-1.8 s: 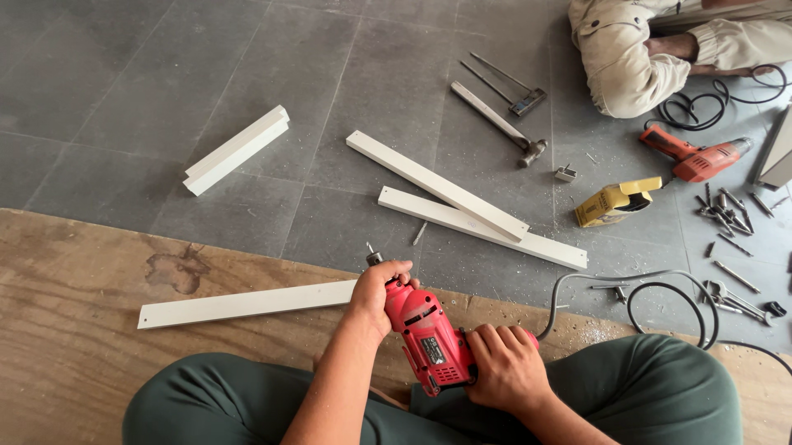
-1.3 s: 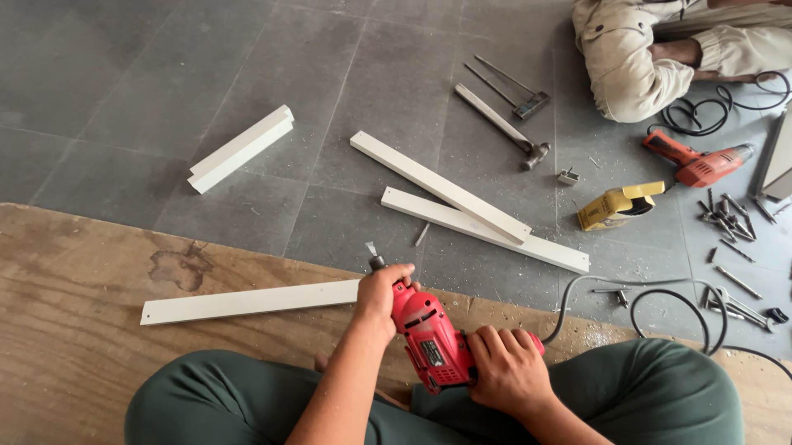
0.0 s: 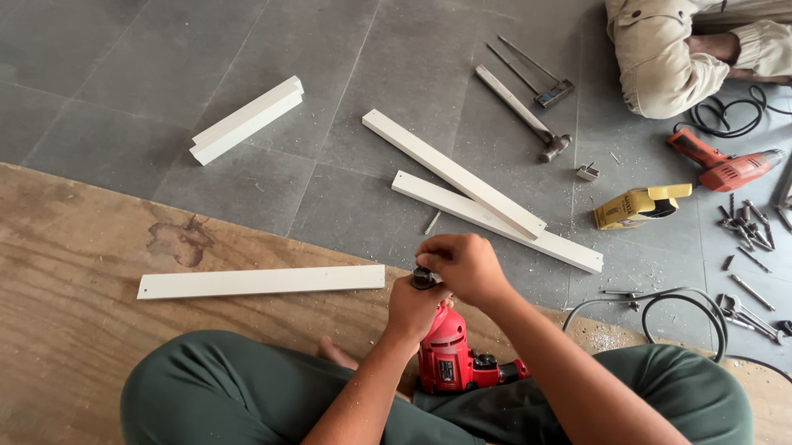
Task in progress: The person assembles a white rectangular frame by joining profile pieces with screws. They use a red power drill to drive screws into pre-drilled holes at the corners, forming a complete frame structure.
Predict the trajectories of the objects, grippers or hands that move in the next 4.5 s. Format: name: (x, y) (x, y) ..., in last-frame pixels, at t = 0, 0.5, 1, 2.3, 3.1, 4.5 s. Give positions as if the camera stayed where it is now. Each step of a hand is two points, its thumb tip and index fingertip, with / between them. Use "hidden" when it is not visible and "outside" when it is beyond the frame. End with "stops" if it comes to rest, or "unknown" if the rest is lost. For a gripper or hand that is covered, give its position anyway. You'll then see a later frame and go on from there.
red power drill with black grip: (444, 349) (445, 350) (443, 353) (443, 347) (433, 317) (443, 312)
left hand: (450, 286)/(451, 288) (454, 288)/(451, 296) (437, 287)/(439, 298) (438, 277)/(436, 286) (411, 248)/(407, 258) (415, 241)/(412, 252)
right hand: (426, 260)/(427, 254) (424, 259)/(426, 254) (411, 260)/(412, 255) (442, 264)/(443, 250) (476, 345)/(472, 316) (467, 349)/(455, 297)

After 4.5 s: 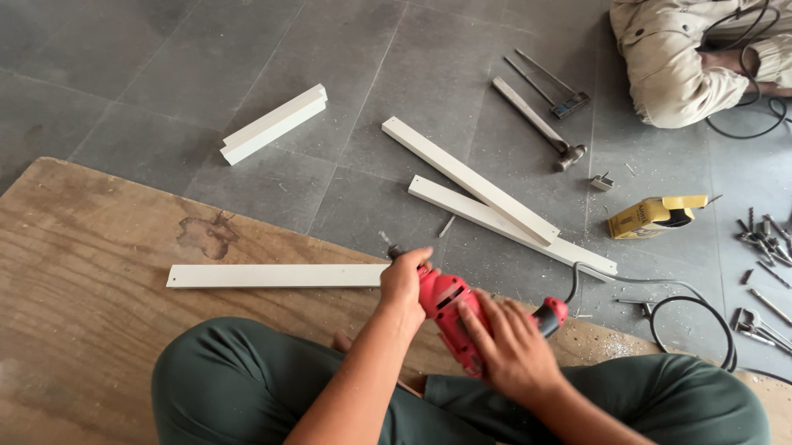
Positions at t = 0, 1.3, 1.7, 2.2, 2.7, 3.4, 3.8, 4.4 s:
red power drill with black grip: (455, 314) (493, 248) (491, 253) (494, 252) (455, 255) (431, 251) (434, 251) (429, 256)
left hand: (429, 244)/(426, 255) (386, 289)/(390, 261) stops
right hand: (478, 352)/(467, 298) (489, 264)/(478, 226) (487, 267)/(483, 239) (493, 265)/(490, 239) (442, 273)/(442, 241) (456, 278)/(428, 236) (464, 275)/(427, 235) (456, 273)/(416, 247)

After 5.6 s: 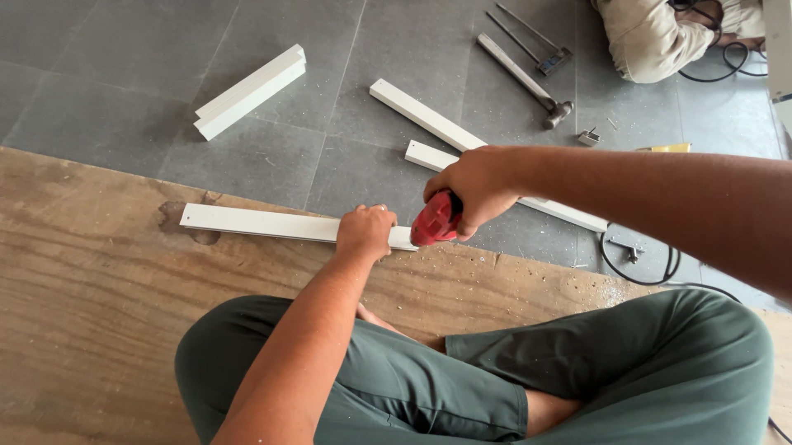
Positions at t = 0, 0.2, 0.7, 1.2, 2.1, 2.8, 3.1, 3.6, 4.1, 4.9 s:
red power drill with black grip: (438, 218) (448, 215) (462, 220) (452, 223) (527, 266) (527, 253) (496, 237) (473, 227) (445, 232) (435, 234)
long white profile piece with end holes: (301, 227) (299, 228) (295, 235) (295, 235) (291, 244) (292, 276) (295, 275) (298, 273) (298, 270) (295, 257)
left hand: (381, 247)/(390, 228) (383, 250)/(390, 228) (379, 251)/(387, 229) (378, 251)/(386, 228) (375, 249)/(380, 231) (395, 272)/(397, 248) (399, 269)/(398, 249) (398, 270)/(402, 245) (400, 272)/(404, 250) (395, 269)/(409, 252)
right hand: (469, 240)/(431, 204) (462, 239)/(437, 204) (443, 236)/(445, 221) (441, 240)/(435, 222) (525, 294)/(493, 249) (526, 266)/(508, 238) (512, 249)/(487, 219) (466, 254)/(454, 217) (476, 255)/(433, 222) (472, 242)/(429, 227)

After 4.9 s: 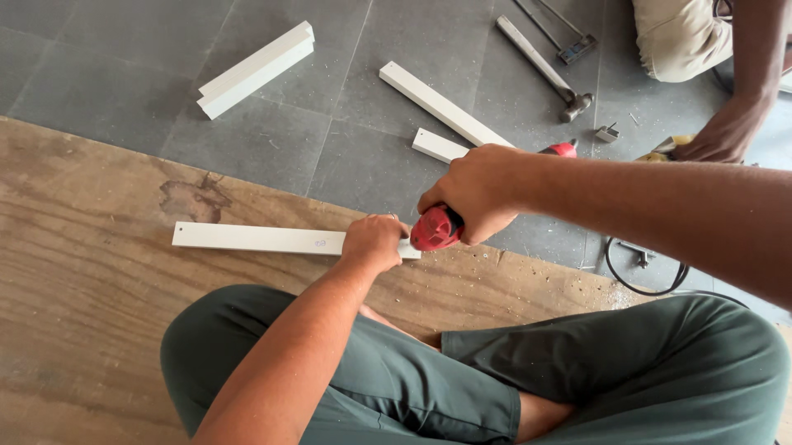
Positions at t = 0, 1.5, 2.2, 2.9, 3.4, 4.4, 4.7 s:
red power drill with black grip: (437, 227) (439, 226) (451, 220) (488, 212) (513, 240) (500, 214) (473, 213)
long white profile piece with end holes: (297, 241) (298, 237) (298, 236) (297, 237) (298, 265) (302, 262) (303, 261)
left hand: (396, 259)/(411, 242) (394, 262)/(405, 242) (394, 262)/(403, 240) (388, 266)/(397, 237) (396, 233)/(393, 227) (409, 261)/(401, 238) (409, 259)/(402, 236)
right hand: (474, 238)/(431, 220) (473, 233)/(428, 218) (483, 239)/(434, 214) (511, 235)/(465, 202) (509, 257)/(487, 231) (491, 220)/(476, 205) (482, 228)/(454, 204)

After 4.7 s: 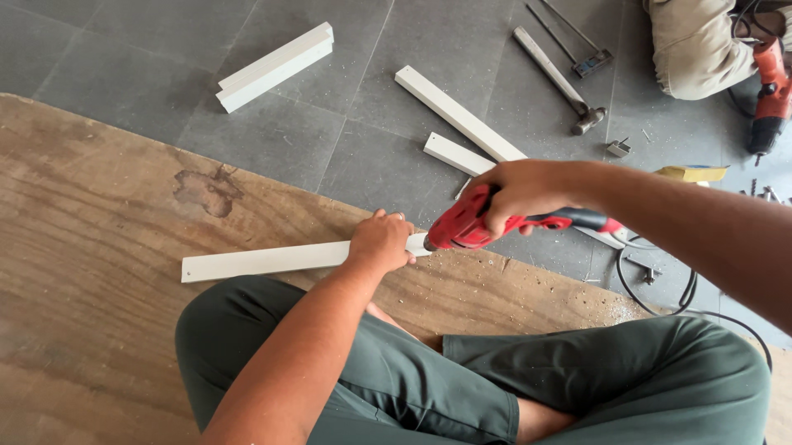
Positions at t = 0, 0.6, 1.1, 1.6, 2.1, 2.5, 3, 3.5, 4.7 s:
red power drill with black grip: (480, 219) (448, 228) (446, 236) (445, 237) (569, 231) (573, 245) (559, 244) (464, 285) (464, 301)
long white profile piece with end holes: (308, 257) (306, 256) (303, 251) (305, 251) (315, 236) (310, 235) (299, 238) stops
left hand: (413, 261)/(407, 239) (410, 260)/(405, 244) (409, 259)/(405, 243) (406, 257)/(403, 243) (410, 235)/(408, 208) (405, 232)/(404, 203) (396, 231)/(392, 206) (451, 204)/(448, 227) (461, 229)/(455, 238)
right hand: (488, 234)/(461, 209) (486, 247)/(442, 217) (487, 247)/(438, 229) (484, 250)/(435, 232) (586, 251)/(558, 216) (614, 262)/(566, 237) (579, 288)/(555, 241) (482, 332)/(476, 280) (491, 302)/(480, 263)

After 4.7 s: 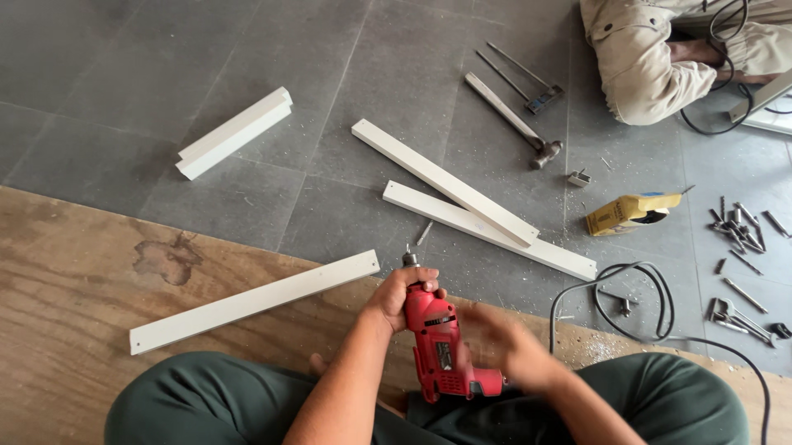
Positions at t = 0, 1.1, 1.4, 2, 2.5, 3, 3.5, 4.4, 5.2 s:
left hand: (431, 271)/(426, 280) (427, 265)/(419, 279) (431, 269)/(422, 279) (434, 269)/(425, 278) (437, 265)/(427, 276) (435, 266)/(426, 275) (436, 265)/(427, 276) (449, 290)/(443, 294) (449, 288)/(452, 282)
right hand: (460, 348)/(450, 305) (489, 382)/(484, 348) (480, 392)/(479, 355) (480, 391)/(483, 359) (479, 389)/(480, 358) (477, 384)/(480, 356) (477, 387)/(484, 358) (415, 238)/(410, 210) (428, 243)/(416, 237)

